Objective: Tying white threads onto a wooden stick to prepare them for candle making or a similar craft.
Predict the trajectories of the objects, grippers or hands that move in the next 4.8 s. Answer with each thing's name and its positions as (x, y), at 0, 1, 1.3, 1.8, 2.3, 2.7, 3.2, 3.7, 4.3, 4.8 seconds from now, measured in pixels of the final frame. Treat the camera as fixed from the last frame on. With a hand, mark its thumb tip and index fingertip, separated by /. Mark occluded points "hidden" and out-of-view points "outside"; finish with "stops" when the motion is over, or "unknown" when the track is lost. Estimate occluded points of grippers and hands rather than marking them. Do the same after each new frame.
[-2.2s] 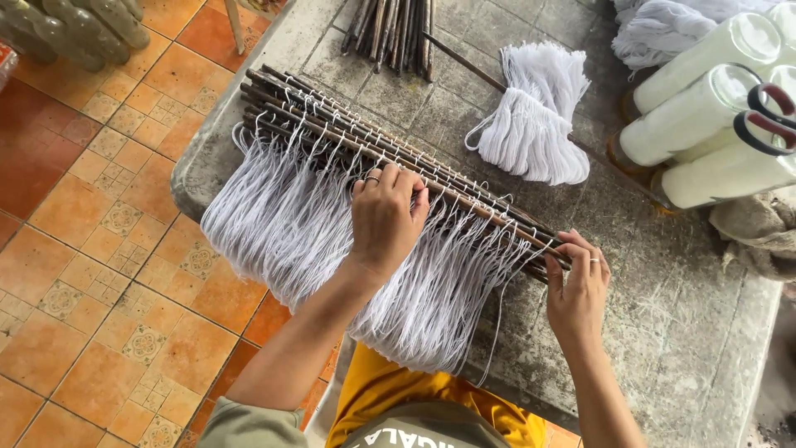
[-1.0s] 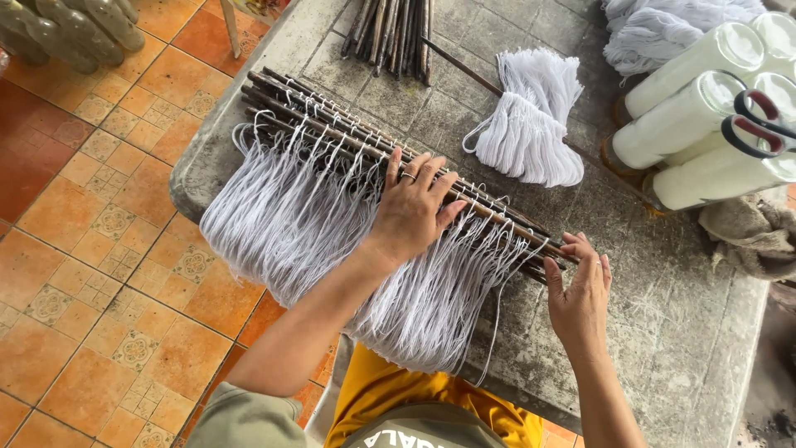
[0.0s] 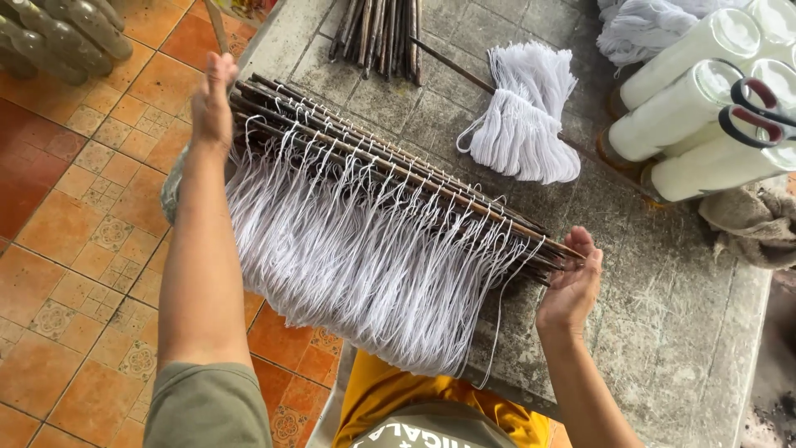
bundle of wooden sticks with hanging white threads: (373, 221) (402, 224) (417, 231) (482, 270) (567, 317) (593, 329) (585, 331) (585, 318) stops
left hand: (209, 62)/(233, 59) (292, 84)/(288, 78) (309, 95)/(308, 93) (411, 139)/(402, 130) (535, 194)/(512, 181) (566, 216)/(542, 200) (547, 209)/(538, 197) (485, 268)/(465, 234) (519, 298)/(488, 253) (518, 241)/(511, 235)
right hand: (597, 255)/(579, 231) (594, 254)/(575, 238) (621, 269)/(599, 253) (704, 324)/(681, 306) outside/(790, 348) outside outside (794, 434)/outside (603, 292)/(621, 250) (600, 286)/(622, 240)

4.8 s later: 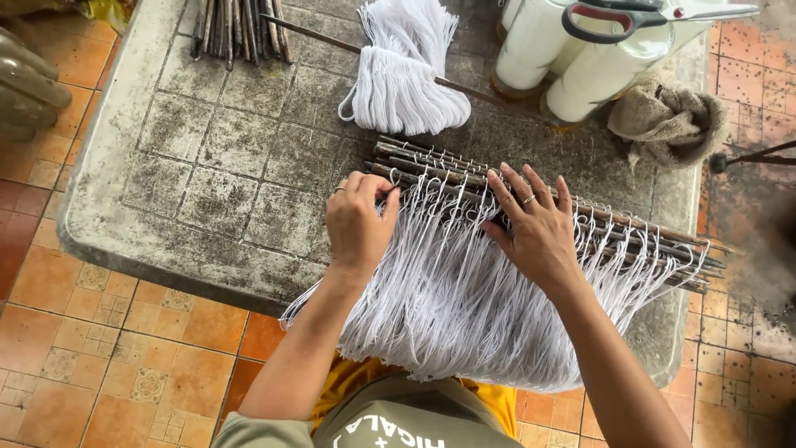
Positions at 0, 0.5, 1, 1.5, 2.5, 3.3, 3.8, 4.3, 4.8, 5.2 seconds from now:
bundle of wooden sticks with hanging white threads: (498, 255) (498, 255) (498, 255) (497, 261) (498, 266) (501, 275) (518, 270) stops
left hand: (400, 197)/(389, 193) (406, 227)/(420, 226) (353, 400)/(362, 377) (505, 186)/(490, 163) (517, 206)/(484, 180) (516, 200)/(488, 174) (568, 233)/(572, 214) (571, 236)/(568, 219) stops
right hand: (480, 224)/(488, 173) (480, 218)/(489, 168) (478, 219)/(491, 172) (556, 202)/(570, 175) (628, 157)/(664, 148) (584, 214)/(591, 199) (728, 298)/(739, 304) (727, 286)/(735, 290) (692, 277)/(692, 283) (705, 288)/(708, 286)

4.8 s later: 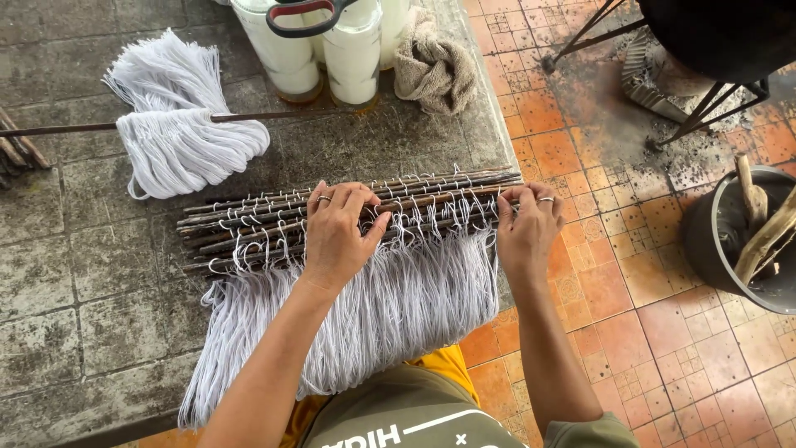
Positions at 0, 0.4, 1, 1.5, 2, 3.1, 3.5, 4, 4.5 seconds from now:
left hand: (387, 215)/(375, 203) (388, 215)/(374, 204) (389, 212)/(375, 202) (388, 212)/(374, 201) (388, 205)/(373, 199) (366, 203)/(365, 198) (365, 203)/(363, 198) (366, 205)/(363, 197) (192, 251)/(182, 247)
right hand: (501, 196)/(505, 201) (505, 204)/(507, 201) (502, 234)/(510, 235) (514, 240)/(509, 234) (535, 301)/(525, 299) (369, 227)/(372, 196) (369, 226)/(371, 196) (369, 226)/(371, 196) (521, 188)/(523, 174)

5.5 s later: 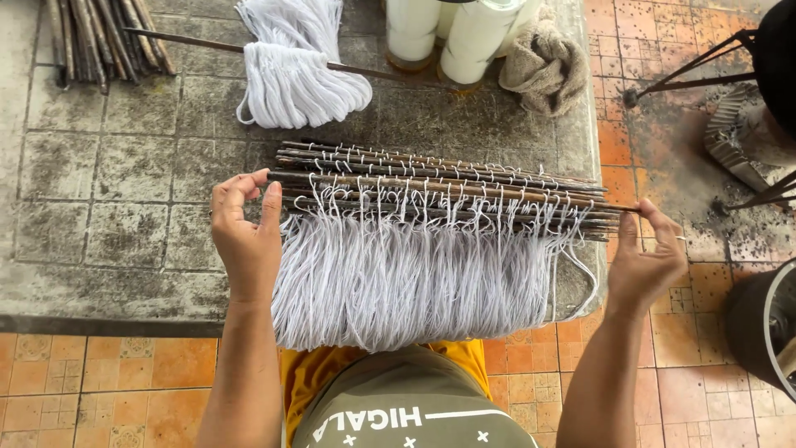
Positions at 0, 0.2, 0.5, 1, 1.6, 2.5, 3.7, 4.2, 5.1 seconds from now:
long brown wooden stick with thread loops: (448, 190) (436, 204) (316, 221) (152, 189) (38, 226) (189, 175) (274, 168) (266, 170) (237, 171)
left hand: (273, 187)/(265, 178) (223, 193)/(214, 191) outside outside (229, 202)/(214, 180) (192, 222)/(184, 218) (200, 204)/(195, 198) (194, 212)/(186, 202) (241, 234)/(240, 240)
right hand: (628, 215)/(645, 204) (648, 219)/(671, 208) (638, 239)/(649, 223) (471, 190)/(474, 192) (341, 190)/(349, 186) (447, 176)/(445, 172) (483, 184)/(482, 175) (476, 185)/(476, 175) (468, 193)/(468, 186)

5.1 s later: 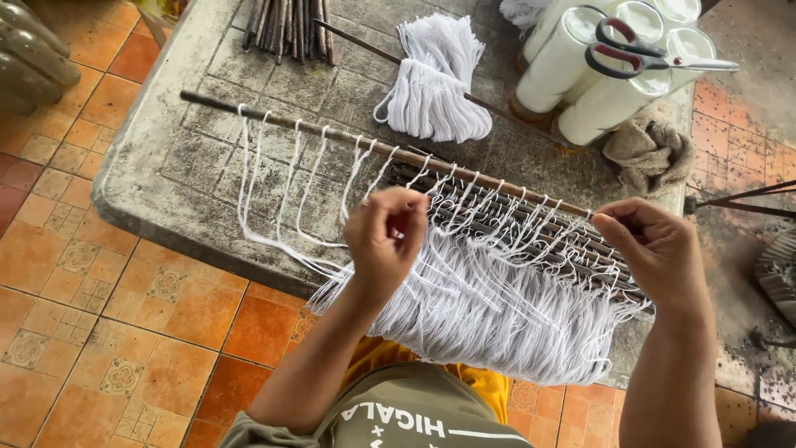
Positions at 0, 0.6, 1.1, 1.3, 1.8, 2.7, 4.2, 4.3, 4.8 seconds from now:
long brown wooden stick with thread loops: (396, 153) (379, 159) (384, 160) (386, 161) (385, 165) (384, 173) (401, 178) (416, 180) (425, 172)
left hand: (420, 200)/(418, 205) (492, 247)/(501, 223) (460, 225)/(462, 203) (458, 223)/(461, 213) (474, 230)/(470, 198) (523, 257)/(527, 214) (431, 198)/(428, 178) (420, 196)/(421, 175) (279, 161)/(254, 146)
right hand: (598, 228)/(596, 223) (583, 227)/(582, 221) (583, 227)/(581, 222) (582, 227)/(579, 220) (579, 225)/(577, 223) (570, 230)/(568, 226) (589, 245)/(585, 236) (596, 245)/(592, 236) (596, 238)/(593, 231)

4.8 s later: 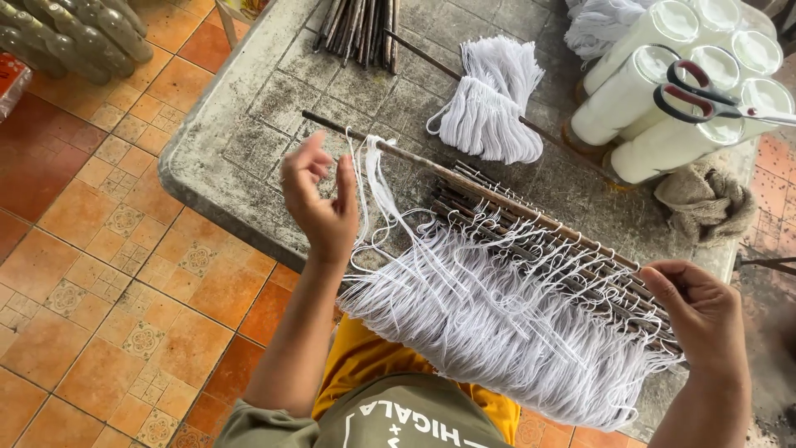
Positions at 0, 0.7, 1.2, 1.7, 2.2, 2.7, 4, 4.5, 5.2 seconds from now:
long brown wooden stick with thread loops: (475, 188) (516, 207) (508, 168) (479, 164) (443, 159) (420, 140) (341, 128) (288, 91) (458, 80)
small bunch of white threads: (379, 187) (282, 174) (297, 183) stops
left hand: (348, 159)/(327, 142) (255, 119)/(269, 117) (361, 184)/(384, 134) (405, 137)/(420, 146) (523, 215)/(519, 187) (514, 232)/(506, 193) (516, 202)/(526, 183) (537, 220)/(540, 210) (377, 297)/(373, 293)
right hand: (646, 279)/(643, 272) (695, 292)/(698, 283) (697, 283)/(692, 280) (696, 283)/(692, 274) (654, 268)/(652, 263) (626, 256)/(623, 254) (597, 225)/(584, 206) (600, 196)/(593, 166) (701, 191)/(690, 175)

